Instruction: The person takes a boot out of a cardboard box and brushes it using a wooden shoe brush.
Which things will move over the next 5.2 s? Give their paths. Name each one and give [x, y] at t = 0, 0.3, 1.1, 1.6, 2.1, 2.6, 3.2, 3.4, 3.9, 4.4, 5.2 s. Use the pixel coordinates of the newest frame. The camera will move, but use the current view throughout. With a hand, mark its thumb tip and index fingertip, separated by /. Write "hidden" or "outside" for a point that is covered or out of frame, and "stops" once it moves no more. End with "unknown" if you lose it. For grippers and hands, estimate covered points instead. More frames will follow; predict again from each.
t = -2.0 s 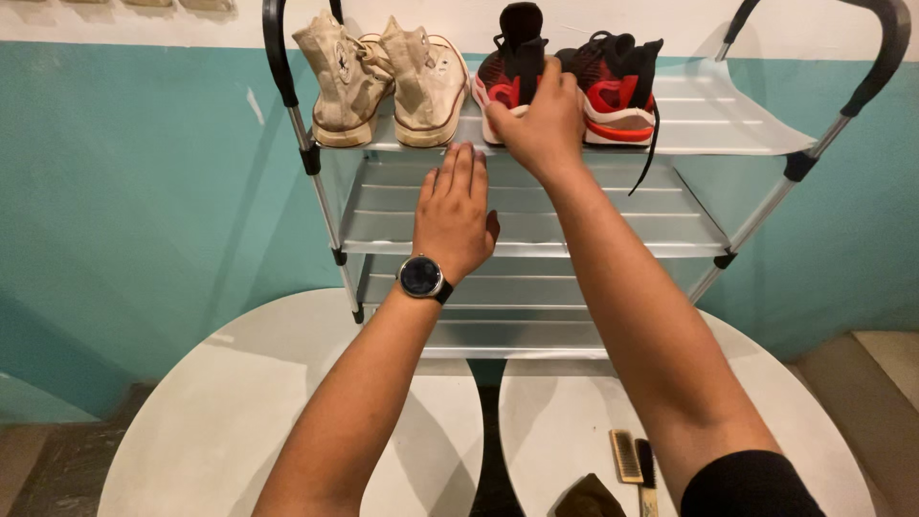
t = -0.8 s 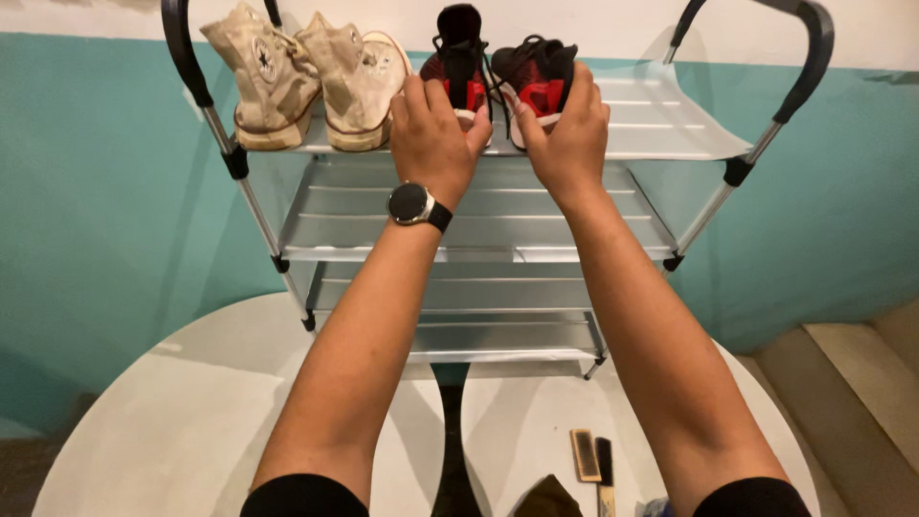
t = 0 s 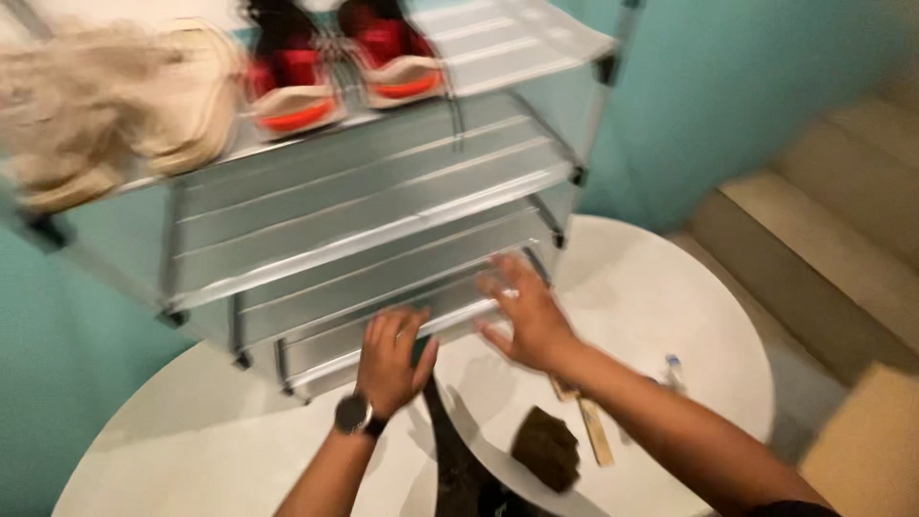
black leather lace-up boot: hidden hidden [807, 463] [864, 489] [840, 502] outside outside outside outside [613, 473] [496, 468]
left hand: [432, 343]/[422, 314] [446, 458]/[442, 441] outside outside outside outside outside outside outside/[667, 513] [597, 516]/[604, 491] [475, 461]/[509, 444]
right hand: [480, 328]/[479, 281] [542, 436]/[529, 404] outside outside outside outside outside outside outside outside outside/[558, 499]

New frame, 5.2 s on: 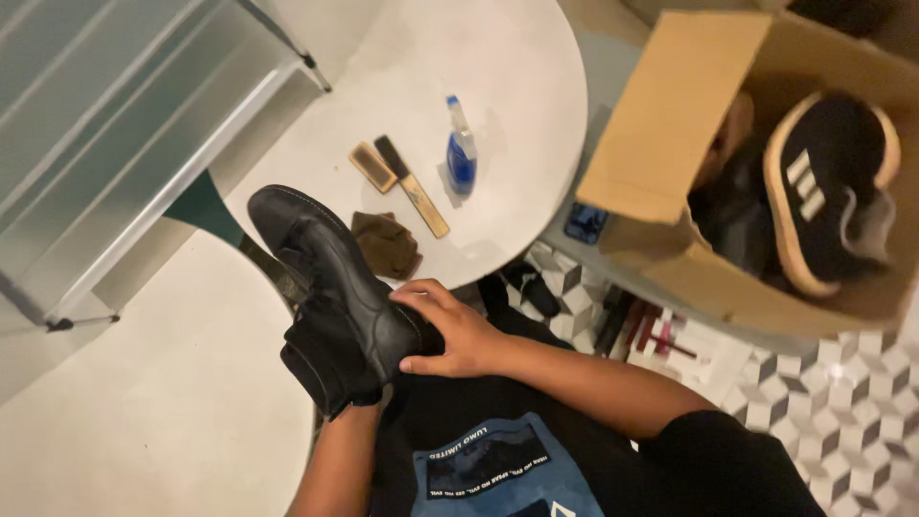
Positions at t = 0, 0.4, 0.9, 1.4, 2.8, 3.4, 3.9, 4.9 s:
black leather lace-up boot: [336, 302] [394, 261] [420, 214] [421, 201] [398, 236] [385, 248] [322, 325] [273, 320]
long-handled wooden shoe brush: [411, 185] [411, 185] [411, 185] [411, 185] [411, 185] [411, 185] [446, 193] [363, 391]
left hand: [309, 307]/[350, 271] [360, 285]/[405, 256] [372, 304]/[354, 305] [451, 267]/[427, 261] [393, 321]/[378, 342] [380, 338]/[357, 317] [286, 380]/[291, 366] [220, 389]/[238, 358]
right hand: [408, 369]/[389, 303] [435, 307]/[424, 259] [449, 256]/[451, 208] [453, 258]/[462, 204] [440, 215]/[408, 190] [428, 229]/[413, 212] [452, 251]/[451, 231] [416, 343]/[408, 323]

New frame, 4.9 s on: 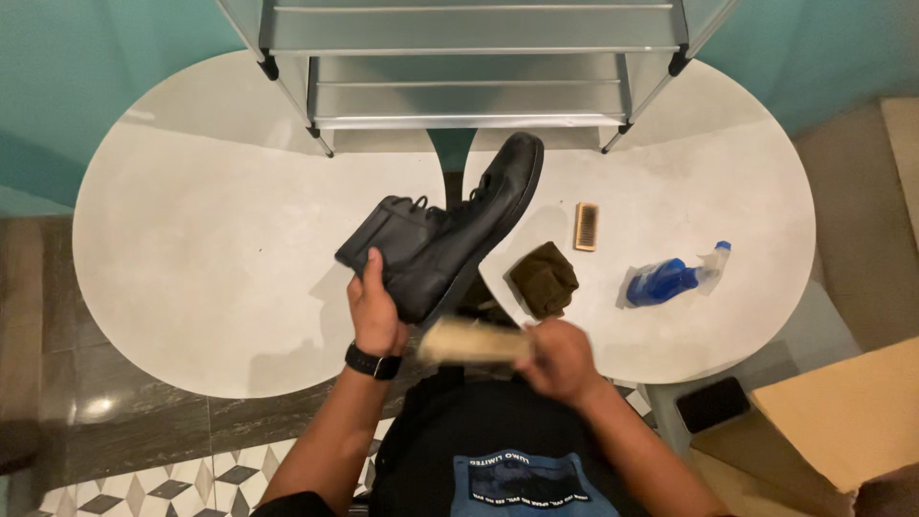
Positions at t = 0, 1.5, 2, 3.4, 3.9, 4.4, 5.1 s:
black leather lace-up boot: [442, 237] [442, 276] [461, 278] [422, 258] [406, 273] [396, 276] [404, 281]
long-handled wooden shoe brush: [481, 343] [597, 228] [573, 234] [450, 342] [467, 298] [537, 261] [509, 279]
left hand: [371, 252]/[389, 242] [364, 272]/[385, 257] [396, 277]/[412, 268] [353, 269]/[387, 262] [343, 272]/[372, 267] [326, 275]/[360, 268] [326, 280]/[364, 269]
right hand: [527, 343]/[534, 323] [613, 285]/[625, 256] [595, 285]/[600, 253] [507, 374]/[490, 354] [498, 339]/[490, 310] [544, 318]/[551, 289] [537, 312]/[540, 281]

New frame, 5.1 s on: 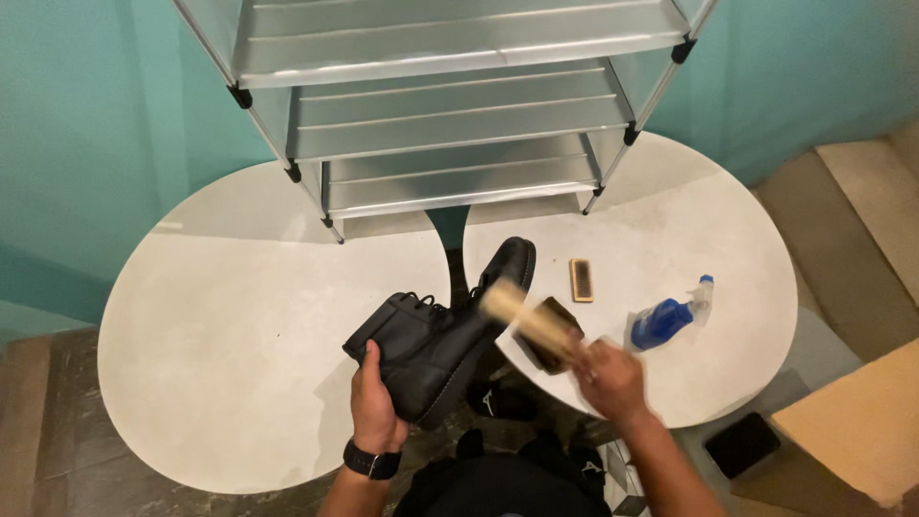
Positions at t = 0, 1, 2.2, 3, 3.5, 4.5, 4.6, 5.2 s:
black leather lace-up boot: [438, 337] [451, 351] [435, 343] [433, 336] [427, 336] [456, 324] [450, 321] [446, 346]
long-handled wooden shoe brush: [534, 325] [584, 286] [544, 311] [544, 305] [512, 330] [579, 335] [502, 388] [547, 319]
left hand: [367, 344]/[398, 331] [374, 347]/[399, 333] [366, 332]/[390, 322] [365, 328]/[389, 317] [359, 333]/[388, 322] [387, 319]/[417, 312] [385, 321]/[416, 312] [373, 346]/[398, 333]
right hand: [565, 353]/[565, 321] [601, 341]/[608, 310] [569, 364]/[573, 329] [568, 367]/[569, 333] [536, 379]/[535, 345] [583, 394]/[597, 365] [557, 412]/[567, 385] [577, 366]/[577, 340]

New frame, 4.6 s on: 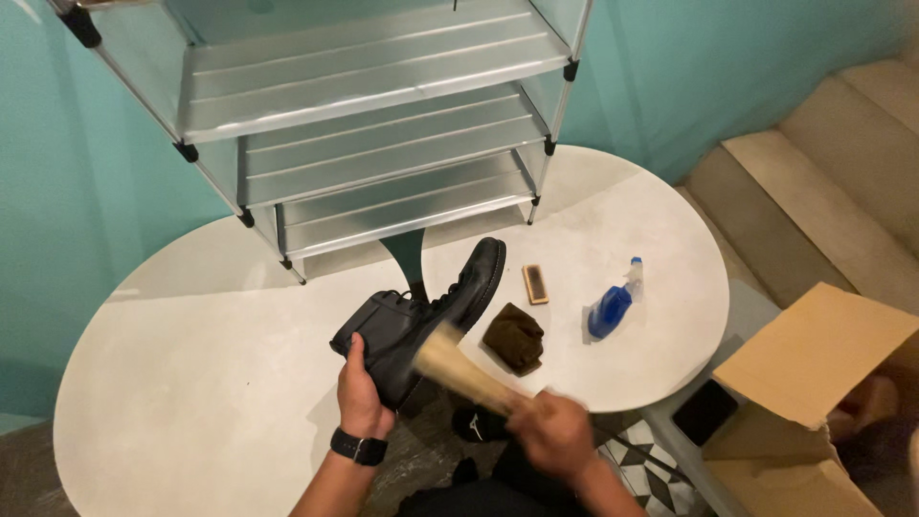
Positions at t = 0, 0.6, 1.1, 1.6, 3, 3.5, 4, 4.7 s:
black leather lace-up boot: [416, 327] [415, 351] [394, 349] [386, 358] [397, 334] [395, 333] [396, 324] [380, 331]
long-handled wooden shoe brush: [471, 378] [502, 308] [542, 266] [522, 282] [533, 261] [486, 301] [438, 398] [445, 340]
left hand: [354, 335]/[383, 325] [346, 361]/[369, 347] [333, 388]/[335, 365] [298, 379]/[320, 359] [322, 359]/[346, 343] [346, 366]/[357, 354] [319, 348]/[350, 329] [314, 349]/[346, 331]
right hand: [525, 391]/[527, 362] [536, 346]/[530, 321] [560, 316]/[565, 290] [543, 331]/[548, 302] [543, 318]/[542, 286] [533, 332]/[527, 302] [493, 388]/[479, 377] [489, 363]/[480, 349]

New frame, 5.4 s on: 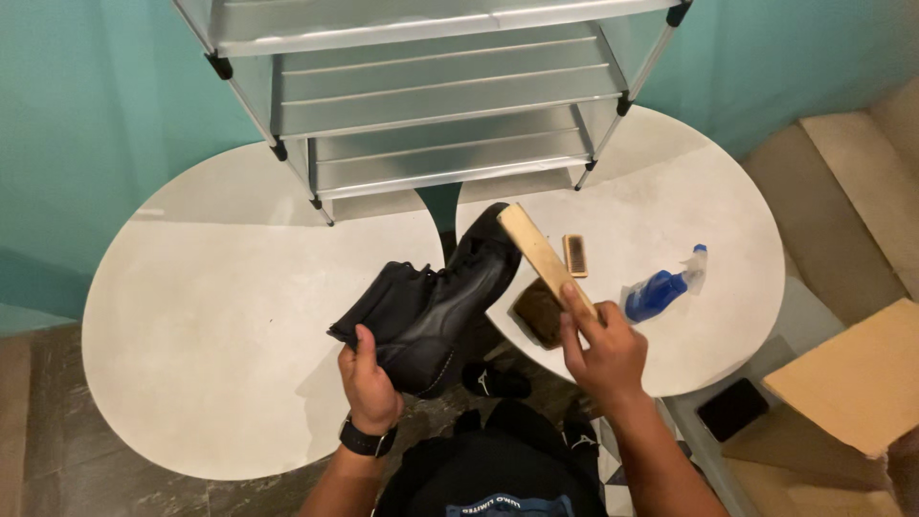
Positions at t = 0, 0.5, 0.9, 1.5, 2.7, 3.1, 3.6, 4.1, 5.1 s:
black leather lace-up boot: [431, 309] [431, 319] [430, 319] [429, 316] [408, 297] [413, 293] [415, 289] [427, 286] [517, 281]
long-handled wooden shoe brush: [546, 261] [544, 297] [586, 259] [586, 250] [522, 284] [535, 274] [468, 353] [453, 376] [656, 223]
left hand: [358, 326]/[383, 302] [335, 325]/[377, 301] [324, 316]/[367, 295] [319, 314]/[365, 291] [317, 305]/[359, 280] [328, 300]/[365, 278] [334, 300]/[370, 279] [348, 305]/[384, 283] [431, 288]/[466, 264]
right hand: [564, 319]/[563, 290] [584, 323]/[581, 298] [608, 320]/[612, 289] [615, 306]/[617, 274] [564, 314]/[558, 299] [560, 315]/[559, 289] [515, 377]/[503, 361] [502, 392]/[486, 377] [674, 275]/[683, 246]

